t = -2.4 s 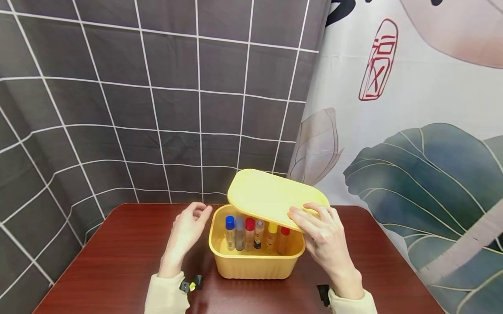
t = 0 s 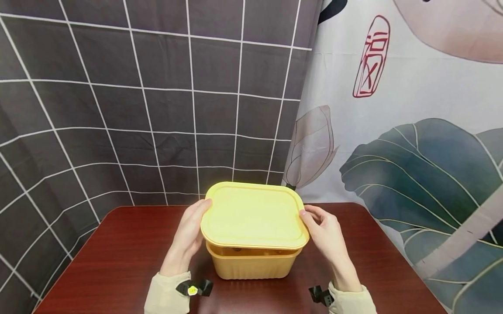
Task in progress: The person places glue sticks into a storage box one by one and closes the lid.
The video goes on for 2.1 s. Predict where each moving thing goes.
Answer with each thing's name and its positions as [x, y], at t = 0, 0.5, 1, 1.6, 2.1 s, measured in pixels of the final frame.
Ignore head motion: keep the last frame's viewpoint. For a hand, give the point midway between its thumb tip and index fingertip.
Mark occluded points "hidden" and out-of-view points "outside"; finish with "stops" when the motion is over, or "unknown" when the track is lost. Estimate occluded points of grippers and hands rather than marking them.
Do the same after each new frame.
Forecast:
yellow plastic box lid: [255, 215] [252, 215] [255, 221] [255, 226] hidden
left hand: [216, 203] [212, 200] [216, 206] [218, 218] unknown

